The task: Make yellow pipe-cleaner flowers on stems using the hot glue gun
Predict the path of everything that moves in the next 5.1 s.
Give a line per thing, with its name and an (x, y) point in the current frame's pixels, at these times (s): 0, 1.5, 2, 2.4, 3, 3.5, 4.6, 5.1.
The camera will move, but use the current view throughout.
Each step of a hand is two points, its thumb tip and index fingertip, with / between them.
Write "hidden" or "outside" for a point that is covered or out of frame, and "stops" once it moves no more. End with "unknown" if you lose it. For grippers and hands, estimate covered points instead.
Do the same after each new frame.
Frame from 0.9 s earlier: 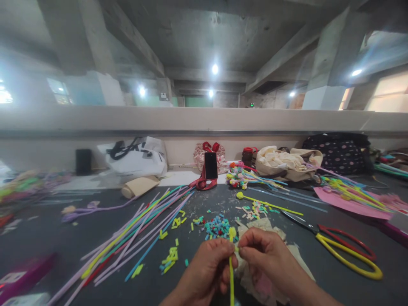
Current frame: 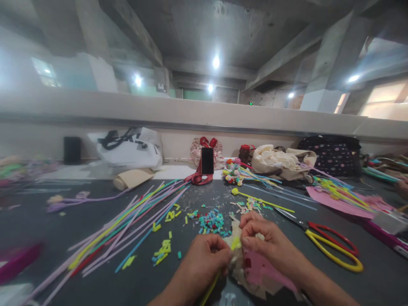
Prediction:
yellow pipe-cleaner flower on stem: (224, 263) (225, 261) (226, 260) (219, 258) (235, 245) (234, 244) (224, 259) (157, 266)
left hand: (227, 256)/(229, 261) (229, 257)/(231, 261) (227, 256)/(230, 260) (231, 236)/(226, 244) (234, 246)/(232, 254) (234, 246)/(233, 253) (233, 242)/(231, 255) (176, 209)/(178, 212)
right hand: (243, 239)/(247, 250) (241, 239)/(244, 249) (240, 237)/(242, 246) (247, 224)/(244, 223) (234, 245)/(232, 245) (234, 252)/(230, 233) (244, 222)/(241, 220) (232, 241)/(233, 244)

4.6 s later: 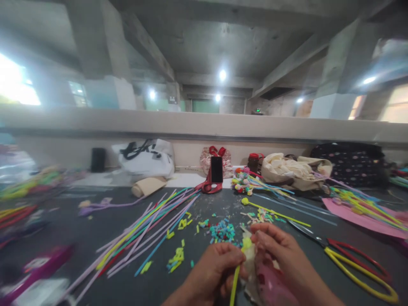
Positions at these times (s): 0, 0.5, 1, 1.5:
yellow pipe-cleaner flower on stem: (238, 271) (176, 271) (158, 266) (160, 264)
left hand: (246, 254)/(244, 267) (192, 217)/(193, 220) (169, 210)/(171, 212) (173, 212)/(174, 221)
right hand: (257, 234)/(253, 231) (245, 253)/(246, 257) (192, 241)/(191, 248) (180, 231)/(185, 236)

